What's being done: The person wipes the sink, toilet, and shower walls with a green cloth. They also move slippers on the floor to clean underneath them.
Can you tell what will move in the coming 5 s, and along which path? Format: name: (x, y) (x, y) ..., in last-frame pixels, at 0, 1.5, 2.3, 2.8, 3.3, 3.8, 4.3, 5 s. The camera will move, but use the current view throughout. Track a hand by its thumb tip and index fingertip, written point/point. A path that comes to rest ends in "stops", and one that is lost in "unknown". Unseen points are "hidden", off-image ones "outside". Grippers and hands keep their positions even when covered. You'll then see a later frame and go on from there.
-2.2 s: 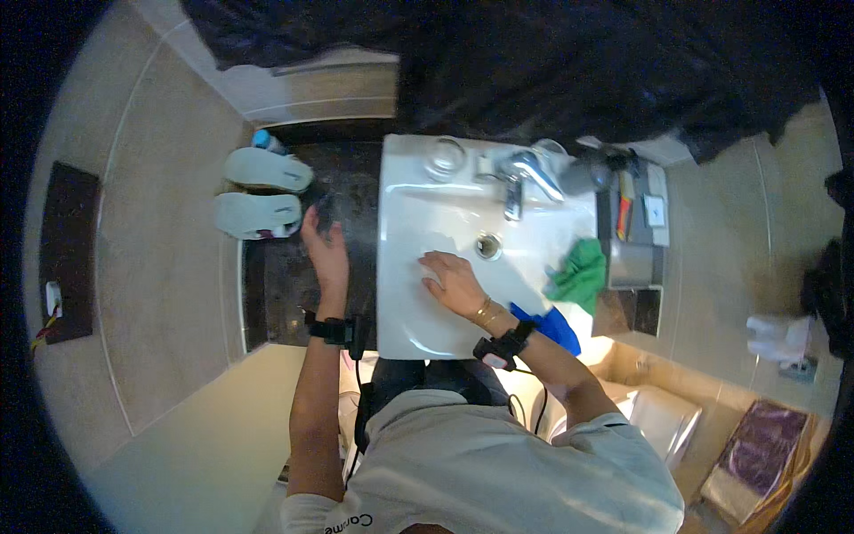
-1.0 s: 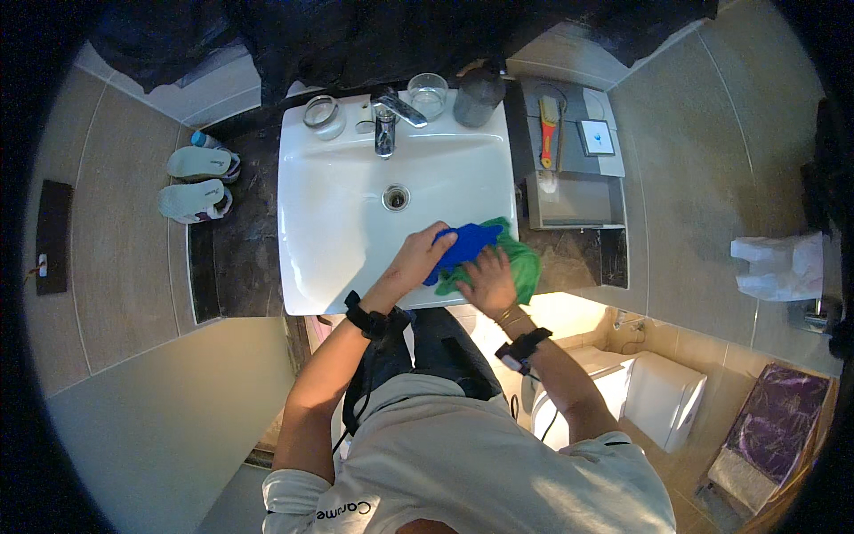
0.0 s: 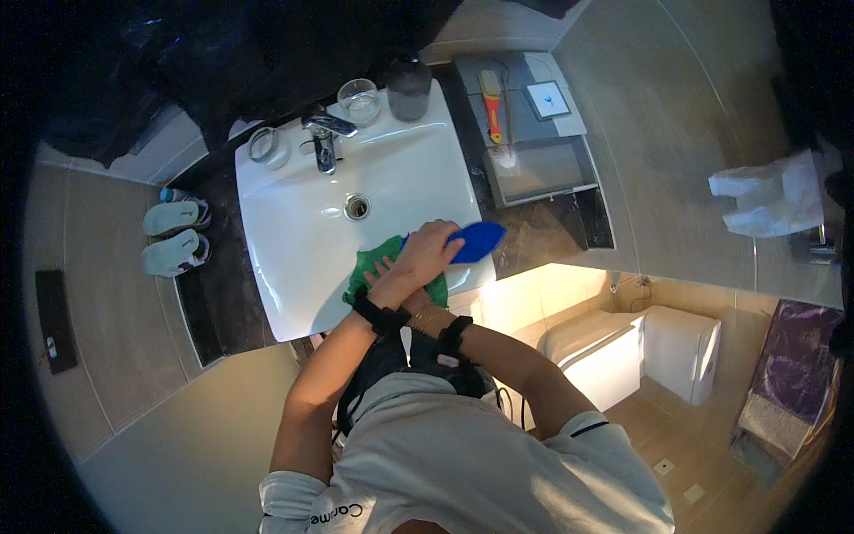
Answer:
green cloth: (390, 267) (322, 288) (309, 308) (322, 315) (428, 382) (533, 265) (513, 225) (543, 233)
blue cloth: (470, 242) (467, 260) stops
left hand: (461, 243)/(458, 233) (351, 294)/(338, 273) (348, 301)/(327, 284) (354, 321)/(327, 300) (417, 353)/(409, 334) (512, 306)/(507, 284) (503, 272)/(490, 249) (539, 269)/(533, 243)

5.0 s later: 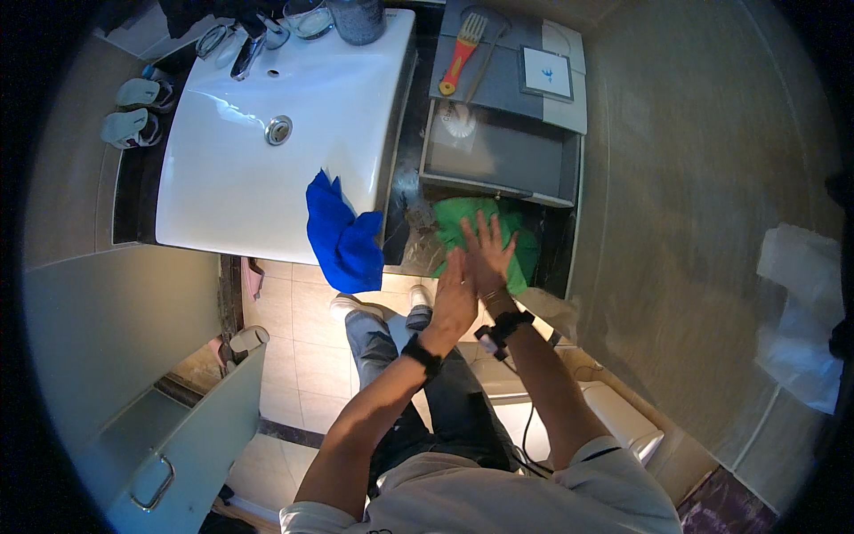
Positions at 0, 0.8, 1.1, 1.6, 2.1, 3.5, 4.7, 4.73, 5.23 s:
green cloth: (483, 243) (448, 219) (459, 246) (462, 259) (482, 280) (764, 436) (767, 447) (769, 445) (779, 429)
left hand: (466, 286)/(469, 252) (424, 262)/(420, 228) (437, 309)/(435, 272) (445, 303)/(437, 281) (480, 299)/(475, 277) (697, 504)/(780, 437) (691, 492)/(776, 420) (695, 491)/(780, 418) (710, 453)/(790, 394)
right hand: (462, 245)/(470, 215) (416, 225)/(412, 195) (430, 267)/(429, 235) (459, 286)/(449, 259) (469, 301)/(488, 272) (749, 379)/(778, 392) (745, 452)/(771, 464) (752, 450)/(779, 453) (766, 449)/(800, 437)

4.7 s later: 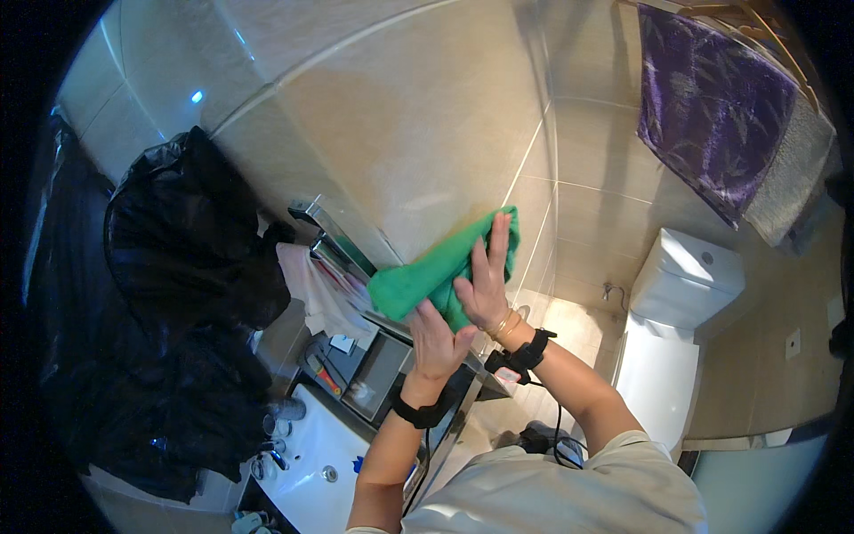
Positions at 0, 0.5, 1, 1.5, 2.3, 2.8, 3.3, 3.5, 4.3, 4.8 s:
green cloth: (443, 271) (437, 260) (458, 280) (444, 279) (453, 291) (452, 252) (463, 226) (477, 169) (528, 186) (499, 175)
left hand: (479, 332)/(414, 280) (472, 313)/(398, 281) (471, 339)/(438, 309) (469, 324)/(416, 300) (481, 334)/(427, 305) (497, 316)/(452, 270) (515, 277)/(473, 244) (527, 217)/(486, 180) (547, 212)/(535, 183) (530, 218)/(502, 181)
right hand: (451, 286)/(468, 233) (439, 278)/(446, 218) (457, 293)/(466, 243) (449, 289)/(458, 233) (445, 304)/(450, 255) (426, 270)/(432, 221) (447, 258)/(432, 225) (466, 192)/(449, 161) (515, 182)/(533, 158) (478, 188)/(484, 156)

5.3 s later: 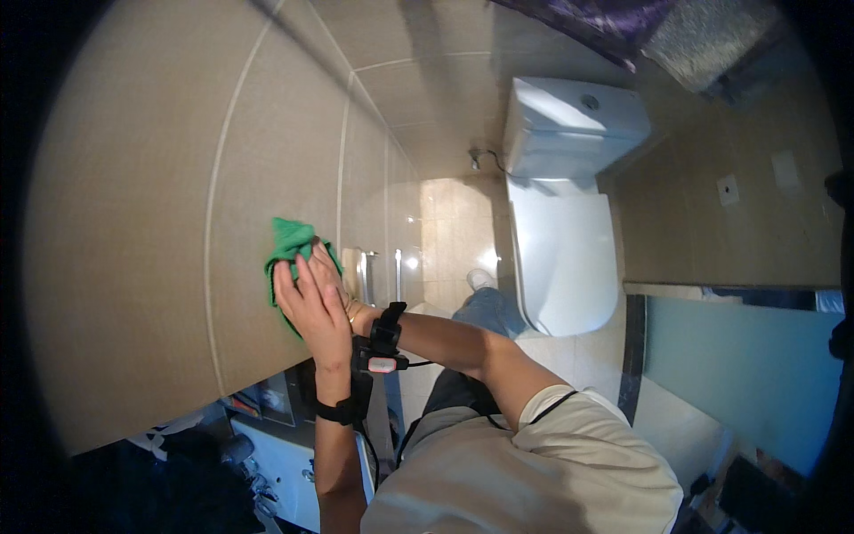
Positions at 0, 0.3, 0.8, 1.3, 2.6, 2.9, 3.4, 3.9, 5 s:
green cloth: (296, 260) (416, 272) (538, 285) (534, 245) (530, 259) (545, 321) (542, 251) (556, 308) (579, 296)
left hand: (327, 285)/(297, 257) (419, 288)/(415, 271) (532, 302)/(520, 291) (527, 244)/(508, 232) (512, 268)/(509, 265) (530, 337)/(523, 334) (548, 263)/(534, 244) (557, 321)/(553, 302) (578, 314)/(572, 292)
right hand: (289, 282)/(285, 253) (426, 279)/(422, 259) (541, 303)/(538, 284) (532, 250)/(532, 230) (512, 266)/(508, 247) (532, 336)/(528, 318) (548, 251)/(548, 231) (559, 314)/(564, 296) (586, 299)/(592, 283)

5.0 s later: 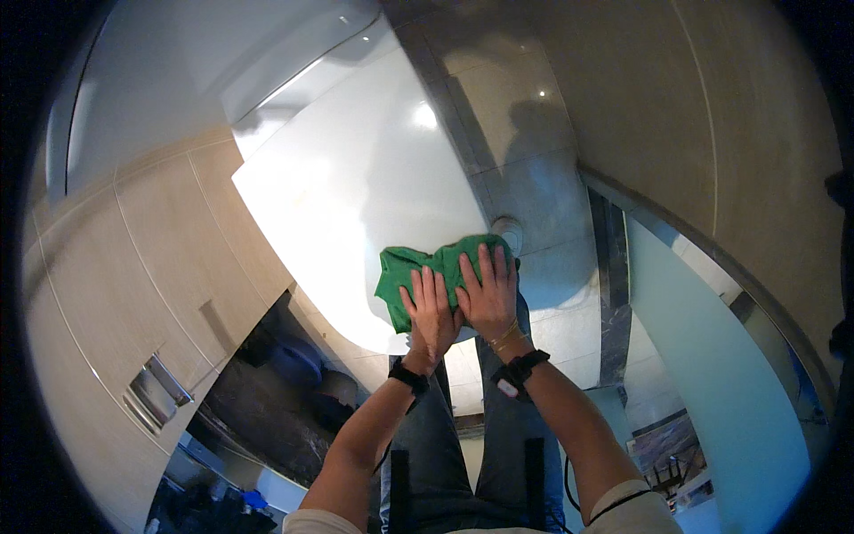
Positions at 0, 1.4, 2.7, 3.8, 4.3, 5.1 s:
green cloth: (443, 276) (446, 241) hidden (147, 6) (183, 30) (298, 152)
left hand: (455, 301)/(432, 268) (452, 273)/(428, 230) unknown
right hand: (455, 285)/(463, 251) (451, 242)/(470, 207) unknown

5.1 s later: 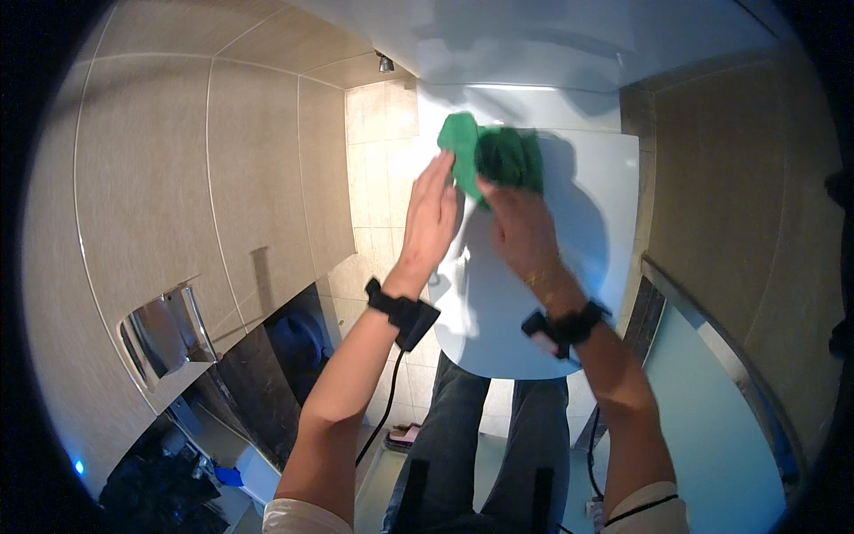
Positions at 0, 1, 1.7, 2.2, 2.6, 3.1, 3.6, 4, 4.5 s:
green cloth: (490, 158) (496, 341) (496, 347) (488, 338) (508, 366) (375, 379) (226, 396) (246, 398) (262, 351)
left hand: (457, 193)/(449, 156) (497, 357)/(467, 345) (487, 364)/(488, 341) (484, 345)/(489, 324) (505, 367)/(523, 349) (371, 399)/(382, 376) (236, 407)/(234, 388) (263, 418)/(265, 397) (263, 374)/(266, 360)
right hand: (494, 212)/(482, 180) (503, 368)/(486, 348) (509, 384)/(492, 366) (512, 374)/(494, 357) (502, 389)/(500, 365) (390, 389)/(387, 368) (223, 400)/(204, 376) (263, 412)/(247, 412) (249, 334)/(248, 327)

